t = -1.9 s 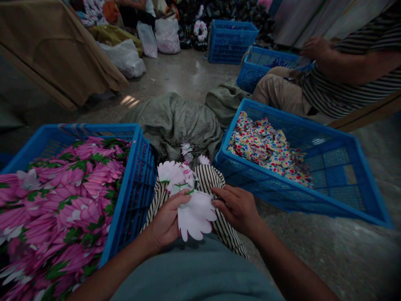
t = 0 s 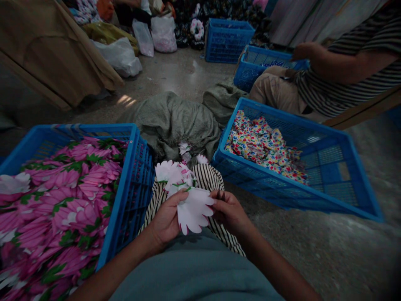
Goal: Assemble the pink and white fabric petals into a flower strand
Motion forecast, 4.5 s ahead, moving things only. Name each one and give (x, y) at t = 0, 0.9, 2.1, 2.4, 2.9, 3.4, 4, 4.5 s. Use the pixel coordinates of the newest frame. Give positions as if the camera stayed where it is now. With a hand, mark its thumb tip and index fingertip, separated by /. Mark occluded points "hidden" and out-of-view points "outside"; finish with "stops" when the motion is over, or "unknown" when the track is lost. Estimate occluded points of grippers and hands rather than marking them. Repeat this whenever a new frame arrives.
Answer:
pink and white fabric petal piece: (194, 210) (195, 200) hidden hidden hidden hidden hidden hidden
pink and white fabric petal piece: hidden hidden (179, 196) (178, 197) (185, 203) (180, 219) (182, 221) (181, 214)
left hand: (192, 195)/(197, 188) (197, 198)/(194, 205) unknown
right hand: (210, 199)/(209, 202) (199, 205)/(198, 198) (205, 188)/(208, 197) (191, 192)/(192, 190) (190, 202)/(193, 205) (202, 197)/(193, 202) (199, 200)/(191, 207) (209, 188)/(200, 188)

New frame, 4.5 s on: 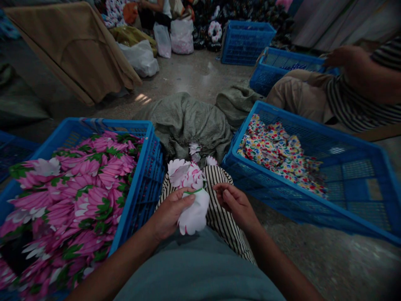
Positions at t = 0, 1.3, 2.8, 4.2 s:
pink and white fabric petal piece: (194, 212) (199, 215) (203, 213) (200, 226)
left hand: (198, 197)/(198, 193) (201, 203)/(200, 213) (201, 198)/(205, 196) (208, 210)/(205, 217)
right hand: (222, 190)/(212, 189) (203, 207)/(199, 197) (215, 195)/(215, 201) (215, 208)/(210, 209)

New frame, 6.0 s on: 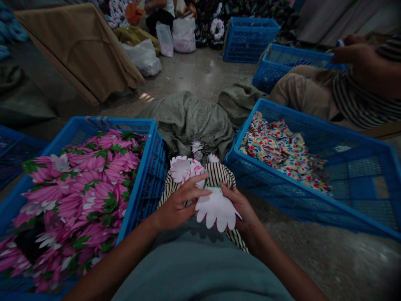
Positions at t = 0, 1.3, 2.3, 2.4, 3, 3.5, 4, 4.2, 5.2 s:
pink and white fabric petal piece: (217, 210) (208, 219) (213, 199) (210, 199) (206, 201) (206, 197) (203, 197) (202, 197) (201, 203)
left hand: (201, 203)/(211, 193) (207, 199)/(205, 205) (199, 186)/(197, 187) (199, 186)/(197, 187) (200, 189)/(200, 192) (210, 196)/(205, 192) (208, 195)/(206, 193) (203, 191)/(206, 193) (194, 192)/(199, 195)

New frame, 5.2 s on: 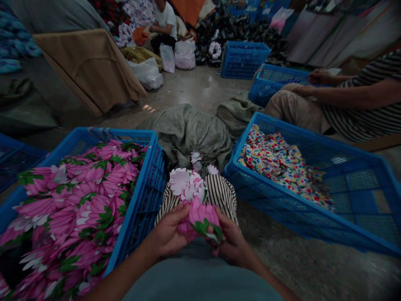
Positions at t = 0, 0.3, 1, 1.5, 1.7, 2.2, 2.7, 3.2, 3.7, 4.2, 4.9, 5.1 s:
pink and white fabric petal piece: (200, 221) (166, 225) (95, 217) stops
pink and white fabric petal piece: (179, 181) (179, 181) (178, 181) (187, 216) (186, 218) (185, 218) (196, 212) (198, 214) (199, 215) (198, 215) (196, 206) (198, 195)
left hand: (194, 208)/(199, 210) (162, 199)/(171, 216) (182, 174)/(181, 177) (198, 192)/(196, 199) (200, 197)/(200, 207) (202, 205)/(203, 212) (198, 206)/(201, 202) (200, 209)/(204, 206) (198, 209)/(204, 206) (199, 204)/(201, 206) (191, 185)/(190, 186) (191, 186)/(193, 189)
right hand: (212, 209)/(210, 226) (192, 217)/(194, 231) (217, 199)/(218, 210) (213, 199)/(205, 196) (208, 201)/(201, 197) (207, 202)/(203, 208) (210, 203)/(206, 211) (209, 204)/(211, 219) (208, 209)/(203, 207) (220, 195)/(214, 199) (210, 199)/(207, 203) (213, 196)/(213, 200)

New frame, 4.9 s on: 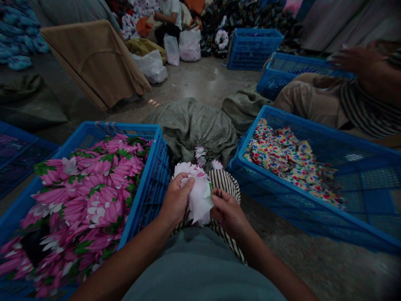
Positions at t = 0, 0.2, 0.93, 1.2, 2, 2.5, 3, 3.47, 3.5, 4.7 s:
pink and white fabric petal piece: (200, 199) (202, 189) (201, 199) (202, 200) (201, 198) (201, 196) (203, 199) (203, 205) (203, 201) (205, 200)
left hand: (196, 178)/(194, 179) (195, 179)/(197, 182) (208, 192)/(209, 188) (207, 192)/(208, 188) (207, 191)/(209, 188) (206, 191)/(207, 188) (207, 195)/(206, 197) (207, 195)/(205, 198) (207, 195)/(206, 198) (197, 179)/(206, 185)
right hand: (214, 193)/(211, 197) (217, 190)/(217, 194) (214, 199)/(211, 198) (220, 194)/(219, 196) (216, 200)/(210, 193) (217, 202)/(219, 202) (210, 185)/(212, 192) (214, 185)/(212, 190) (214, 186)/(211, 189) (217, 192)/(214, 195)

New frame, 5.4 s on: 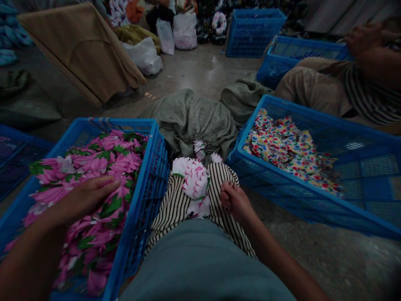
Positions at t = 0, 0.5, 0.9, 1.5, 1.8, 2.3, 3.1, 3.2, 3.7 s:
pink and white fabric petal piece: (197, 207) (196, 206) (191, 198) (199, 200) (199, 205) (197, 205) (195, 209) stops
left hand: (122, 187)/(111, 195) (195, 208)/(192, 210) (186, 197)/(181, 199) (194, 192)/(192, 183) (198, 192)/(197, 191) (201, 193)/(200, 196) (201, 194)/(198, 195) (203, 195)/(199, 196) (205, 199)/(202, 199)
right hand: (221, 182)/(224, 192) (220, 181)/(224, 188) (211, 186)/(212, 190) (208, 191)/(211, 197) (210, 189)/(214, 195) (205, 194)/(206, 198) (206, 196)/(202, 198) (206, 197)/(202, 198) (212, 191)/(210, 187)

